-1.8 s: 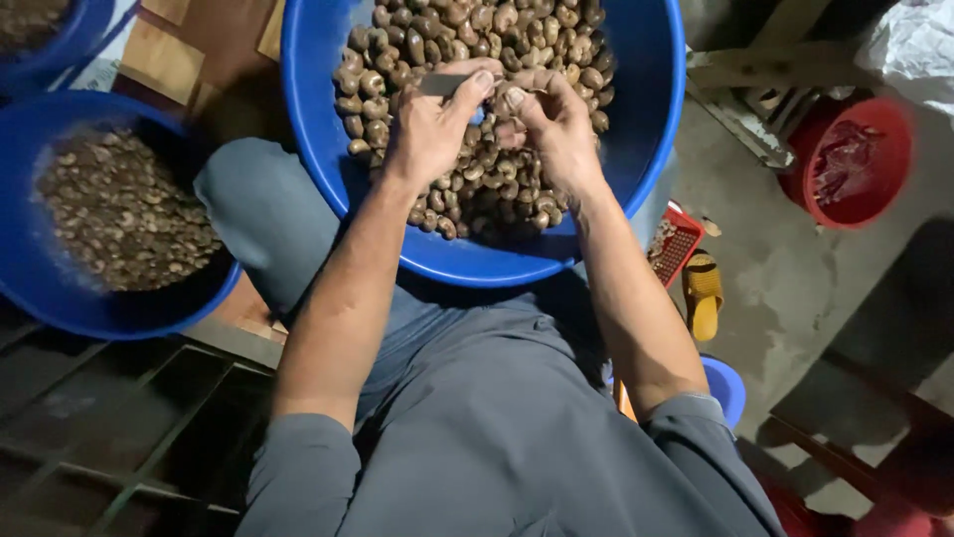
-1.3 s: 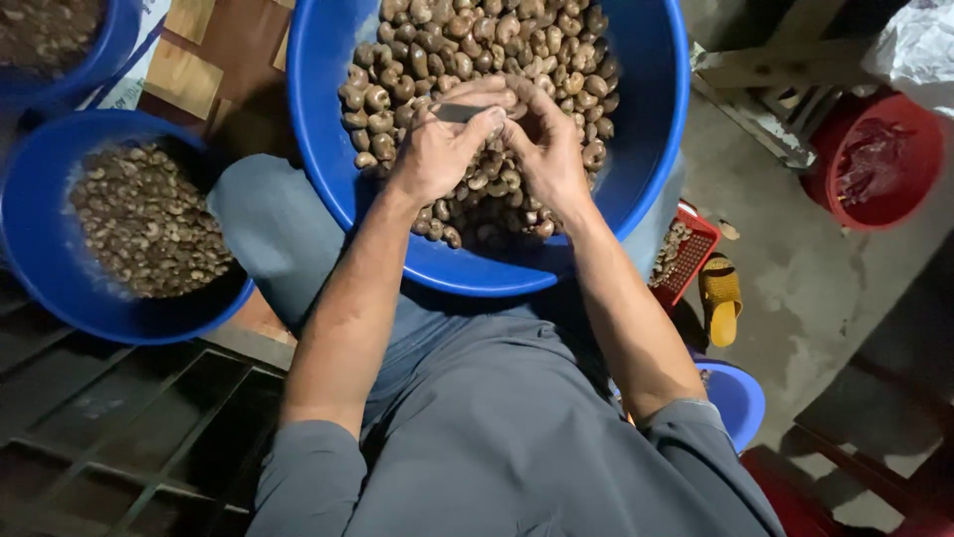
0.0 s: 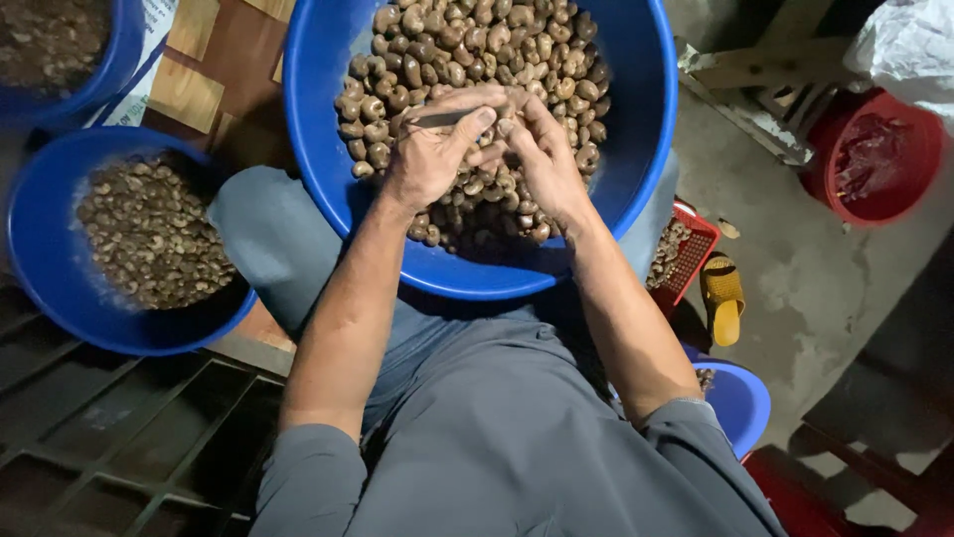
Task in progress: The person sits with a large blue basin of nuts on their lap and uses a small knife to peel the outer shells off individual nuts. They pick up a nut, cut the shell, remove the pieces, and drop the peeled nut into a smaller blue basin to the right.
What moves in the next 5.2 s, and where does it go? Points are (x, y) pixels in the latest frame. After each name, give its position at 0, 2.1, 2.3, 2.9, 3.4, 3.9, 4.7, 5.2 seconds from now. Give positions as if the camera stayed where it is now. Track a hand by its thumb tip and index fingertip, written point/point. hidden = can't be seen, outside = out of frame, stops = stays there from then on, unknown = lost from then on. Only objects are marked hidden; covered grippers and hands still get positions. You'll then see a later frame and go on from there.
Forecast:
right hand: (504, 118)/(489, 99) (717, 386)/(730, 390) (745, 346)/(776, 345) (559, 155)/(558, 137) (521, 139)/(526, 129) (491, 126)/(501, 91) (487, 131)/(503, 102) (489, 132)/(514, 120)

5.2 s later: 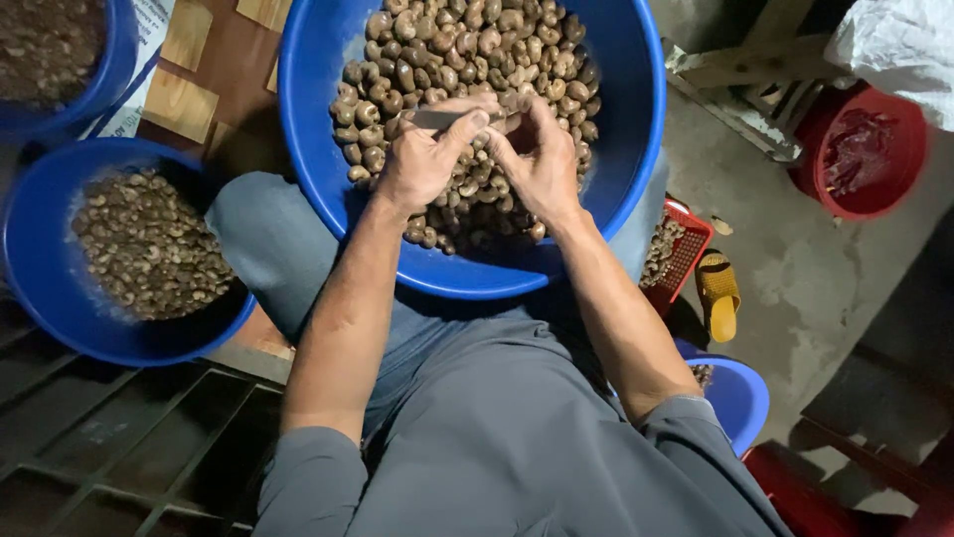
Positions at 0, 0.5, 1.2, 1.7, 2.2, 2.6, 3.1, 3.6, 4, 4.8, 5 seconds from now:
small knife with blue handle: (437, 119) (428, 115) (440, 124) (425, 114) (445, 117) (452, 123) (454, 126) (457, 124) (445, 125) (440, 118) (450, 126)
brown cashew nut: (483, 131) (483, 127) (500, 122) (546, 123) hidden hidden hidden hidden hidden hidden hidden
brown cashew nut: hidden hidden hidden hidden hidden hidden hidden hidden (509, 109) (493, 129) (496, 137)
left hand: (478, 120)/(493, 101) (472, 113)/(488, 97) (490, 118)/(502, 103) (468, 105)/(481, 90) (478, 111)/(485, 95) (480, 122)/(486, 111) (476, 124)/(479, 110) (477, 121)/(479, 107) (487, 120)/(498, 100) (479, 114)/(494, 101) (492, 128)/(507, 116)
right hand: (481, 132)/(505, 121) (478, 136)/(496, 101) (506, 122)/(489, 98) (555, 120)/(544, 100) (745, 330)/(741, 329) (715, 355)/(720, 367) (587, 153)/(577, 126) (535, 130)/(547, 122) (521, 104)/(515, 91) (488, 131)/(495, 97) (491, 130)/(501, 98)

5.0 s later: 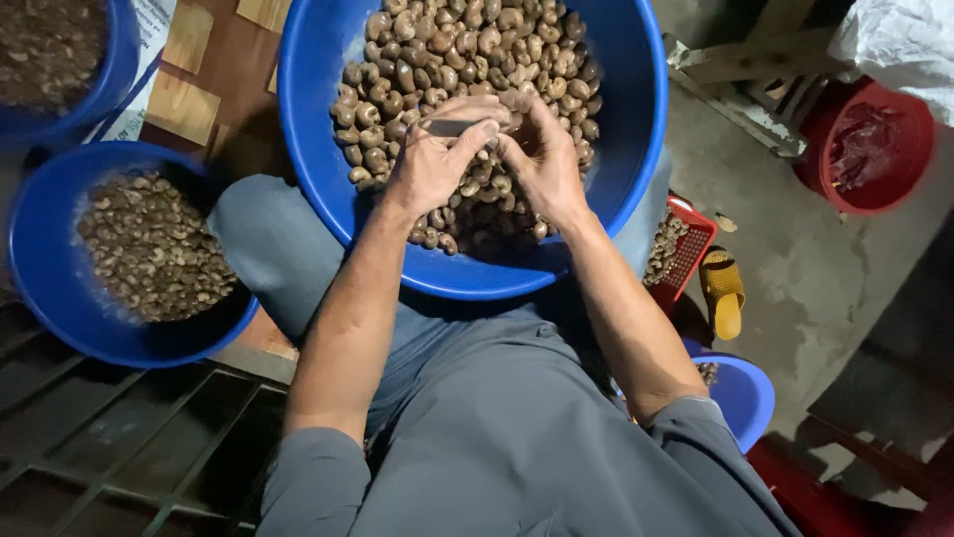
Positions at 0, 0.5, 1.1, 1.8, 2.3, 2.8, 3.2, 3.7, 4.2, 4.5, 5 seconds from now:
small knife with blue handle: (450, 128) (442, 124) (440, 121) (435, 114) (454, 130) (468, 133) (470, 142) (471, 143) (467, 135) (466, 133) (443, 119)
left hand: (492, 130)/(507, 118) (486, 125)/(500, 111) (481, 120)/(494, 106) (471, 109)/(482, 94) (485, 128)/(491, 115) (489, 135)/(493, 123) (486, 144)/(485, 125) (484, 147)/(490, 121) (484, 132)/(482, 116) (481, 132)/(479, 114) (486, 109)/(494, 104)
right hand: (491, 132)/(500, 99) (490, 139)/(504, 103) (483, 143)/(504, 110) (659, 167)/(667, 148) (738, 377)/(742, 378) (753, 264)/(784, 222) (495, 511)/(483, 478) outside (559, 117)/(552, 87) (559, 109)/(557, 93) (491, 122)/(496, 96)

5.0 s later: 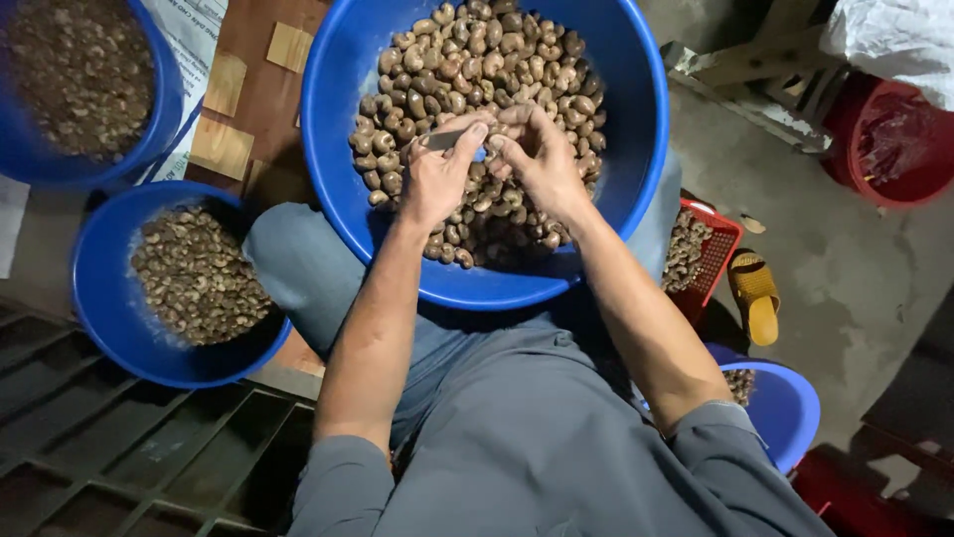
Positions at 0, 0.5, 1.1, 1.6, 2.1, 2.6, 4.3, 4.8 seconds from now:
right hand: (493, 140)/(498, 115) (484, 145)/(493, 120) (484, 151)/(499, 126) (486, 151)/(506, 130) (485, 150)/(499, 124) (498, 142)/(492, 114) (738, 392)/(746, 376) (632, 182)/(622, 155)

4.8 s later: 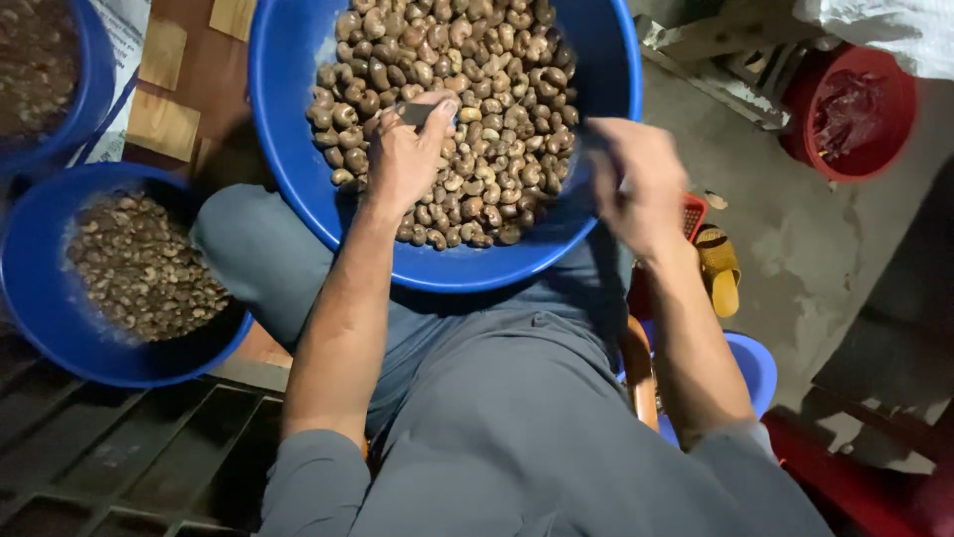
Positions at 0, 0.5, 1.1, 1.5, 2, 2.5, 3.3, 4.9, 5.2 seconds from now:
left hand: (446, 107)/(455, 94) (450, 107)/(462, 107) (448, 104)/(460, 90) (452, 109)/(467, 94) (451, 110)/(464, 94) (455, 111)/(468, 96) (455, 110)/(468, 93) (460, 118)/(468, 106) (460, 120)/(469, 109)
right hand: (609, 157)/(599, 129) (499, 170)/(485, 144) (463, 118)/(458, 95) (463, 120)/(463, 88) (458, 130)/(467, 89) (475, 124)/(467, 94) (480, 115)/(464, 99) (714, 357)/(722, 369) (762, 282)/(777, 270)

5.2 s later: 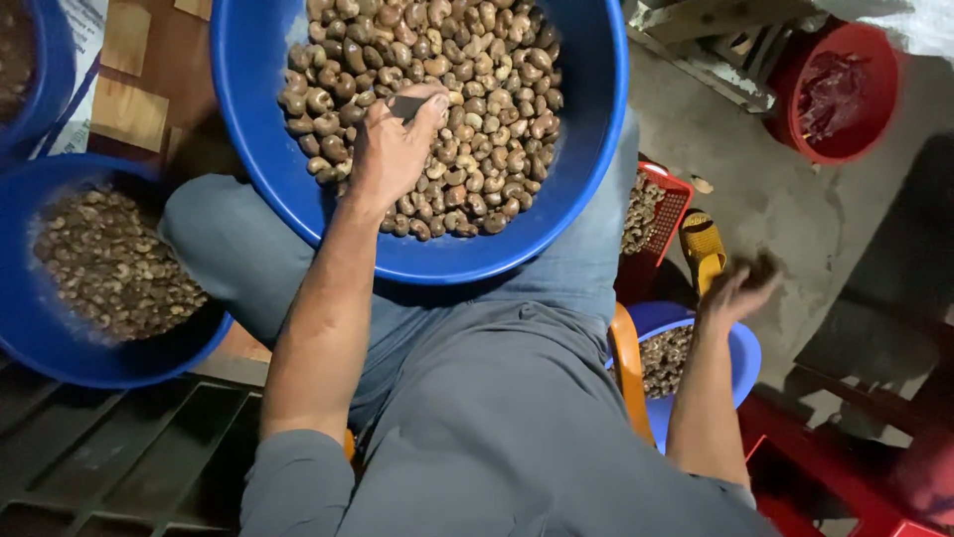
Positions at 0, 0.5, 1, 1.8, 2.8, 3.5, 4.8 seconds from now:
small knife with blue handle: (407, 107) (404, 110) (417, 115) (389, 107) (389, 111) (384, 109) (381, 106)
right hand: (744, 266)/(758, 254) (527, 130)/(517, 98) (531, 132)/(520, 117) (436, 124)/(438, 93) (443, 123)/(452, 80) (450, 116)/(450, 69) (448, 122)/(450, 88)

